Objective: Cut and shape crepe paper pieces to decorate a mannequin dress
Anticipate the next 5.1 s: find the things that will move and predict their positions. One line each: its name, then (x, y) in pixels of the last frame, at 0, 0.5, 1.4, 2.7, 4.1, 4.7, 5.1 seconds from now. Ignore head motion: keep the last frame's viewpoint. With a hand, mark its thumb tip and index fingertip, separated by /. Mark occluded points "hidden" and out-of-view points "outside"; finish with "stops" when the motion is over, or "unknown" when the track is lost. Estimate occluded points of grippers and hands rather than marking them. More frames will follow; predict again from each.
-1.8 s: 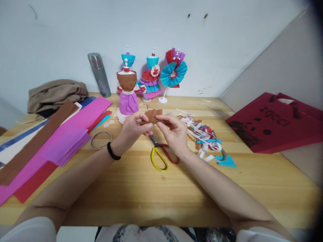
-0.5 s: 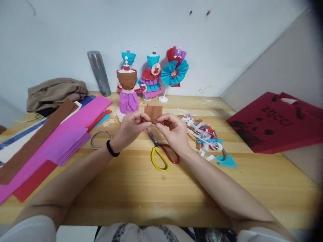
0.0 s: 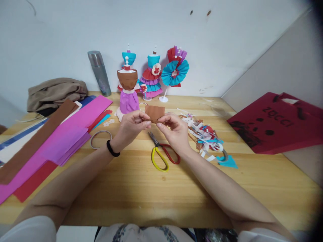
small brown crepe paper piece: (154, 113) (154, 115) (154, 114) (152, 118) stops
left hand: (154, 123)/(148, 120) (153, 122)/(149, 121) (150, 122)/(150, 118) (149, 123)/(147, 121) (148, 121)/(150, 119) (150, 122)/(148, 120) (151, 121)/(148, 120)

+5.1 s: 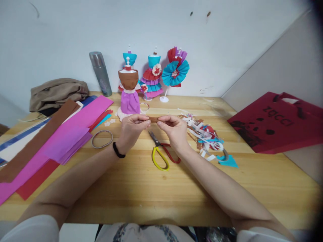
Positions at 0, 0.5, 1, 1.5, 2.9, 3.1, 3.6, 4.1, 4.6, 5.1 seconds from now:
small brown crepe paper piece: (153, 120) (154, 121) (151, 121) (151, 122) (156, 129) (157, 126) (156, 126) stops
left hand: (152, 121)/(149, 120) (152, 122)/(148, 119) (146, 123)/(153, 121) (152, 126)/(153, 115) (152, 126)/(152, 127) (151, 124)/(151, 125) (150, 124)/(152, 126) (151, 124)/(152, 126) (151, 124)/(151, 127) (151, 122)/(152, 124)
right hand: (156, 122)/(158, 121) (157, 122)/(158, 117) (154, 125)/(152, 124) (155, 125)/(153, 124) (159, 128)/(159, 128) (162, 123)/(159, 121) (163, 125)/(156, 124) (160, 124)/(159, 128) (162, 125)/(161, 126) (159, 124)/(159, 122)

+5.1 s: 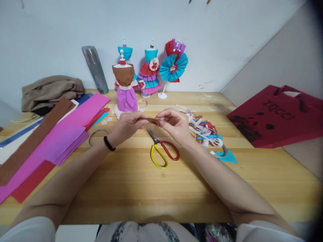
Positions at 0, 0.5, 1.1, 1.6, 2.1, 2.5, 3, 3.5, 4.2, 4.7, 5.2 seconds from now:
small brown crepe paper piece: (154, 121) (155, 122) (152, 126) (153, 125) (148, 125) (149, 126) (153, 124) (142, 136) (138, 136) (141, 138) (142, 139)
left hand: (148, 120)/(149, 121) (150, 122)/(150, 124) (154, 127)/(151, 129) (153, 126)/(149, 127) (153, 134)/(154, 113) (156, 131)/(157, 127) (153, 129)/(152, 134) (141, 138)/(144, 138) (139, 138)/(142, 138) (142, 140)/(145, 139) (142, 142)/(146, 141)
right hand: (157, 121)/(157, 119) (151, 128)/(149, 117) (153, 130)/(157, 128) (154, 126)/(156, 124) (156, 126)/(157, 128) (156, 127)/(157, 130) (156, 127)/(157, 127) (158, 149)/(153, 139) (155, 156)/(155, 135) (152, 155)/(152, 138) (153, 153)/(153, 138)

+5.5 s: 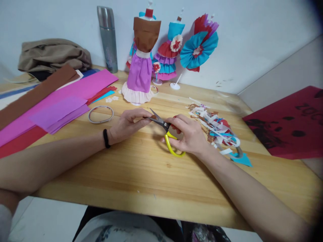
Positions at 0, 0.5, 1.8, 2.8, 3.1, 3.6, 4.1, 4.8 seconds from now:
small brown crepe paper piece: (151, 118) (149, 117) (147, 113) (156, 124) (153, 120) (154, 118) (153, 118) (146, 122)
scissors with yellow and red handles: (169, 131) (168, 132) (166, 134) (167, 141) (167, 141) (167, 141) (167, 141) (169, 130)
left hand: (152, 121)/(156, 120) (152, 120)/(155, 121) (149, 114)/(150, 115) (153, 126)/(155, 129) (155, 127)/(157, 116) (160, 128)/(160, 123) (155, 120)/(156, 122) (150, 122)/(146, 128)
right hand: (161, 137)/(162, 123) (160, 137)/(161, 126) (168, 135)/(166, 129) (156, 127)/(154, 128) (161, 123)/(162, 127) (162, 122)/(164, 123) (156, 129)/(157, 130) (168, 137)/(160, 125)

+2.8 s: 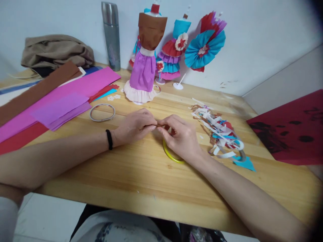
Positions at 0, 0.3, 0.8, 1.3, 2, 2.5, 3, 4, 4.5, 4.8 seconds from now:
small brown crepe paper piece: (158, 124) (156, 120) (157, 118) (155, 118) (148, 122) (150, 119) (150, 120) (149, 119) (151, 120) (149, 115)
scissors with yellow and red handles: (169, 148) (169, 148) (169, 148) (169, 148) (171, 131) (175, 130) (173, 129) (173, 129) (174, 128) (169, 132)
left hand: (155, 126)/(157, 129) (157, 127)/(159, 115) (163, 128)/(163, 123) (157, 120)/(158, 122) (152, 122)/(148, 128) (154, 124)/(151, 126) (153, 124)/(152, 126) (156, 123)/(153, 127) (154, 124)/(153, 127) (152, 117)/(151, 121)
right hand: (158, 127)/(156, 128) (163, 123)/(164, 127) (164, 122)/(166, 123) (158, 129)/(159, 130) (170, 137)/(162, 125) (169, 141)/(168, 125) (167, 134)/(165, 124) (168, 132)/(164, 126) (168, 128)/(164, 122) (170, 133)/(163, 126)

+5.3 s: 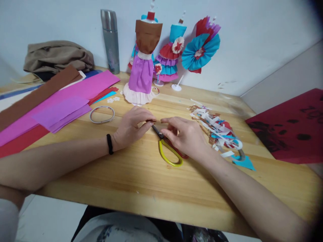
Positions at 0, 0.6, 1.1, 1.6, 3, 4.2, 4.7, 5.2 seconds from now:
small brown crepe paper piece: (152, 121) (156, 123) (158, 125) (157, 125) (141, 108) (144, 110) (146, 114) (147, 116)
left hand: (154, 121)/(156, 123) (155, 130)/(157, 128) (153, 127)/(156, 127) (156, 124)/(156, 123) (149, 108)/(147, 113) (149, 109)/(145, 116) (153, 114)/(148, 122) (154, 122)/(151, 118)
right hand: (160, 129)/(158, 124) (165, 123)/(164, 126) (158, 128)/(158, 124) (157, 129)/(158, 128) (145, 113)/(148, 113) (148, 111)/(152, 116) (149, 112)/(150, 112) (149, 113)/(149, 113)

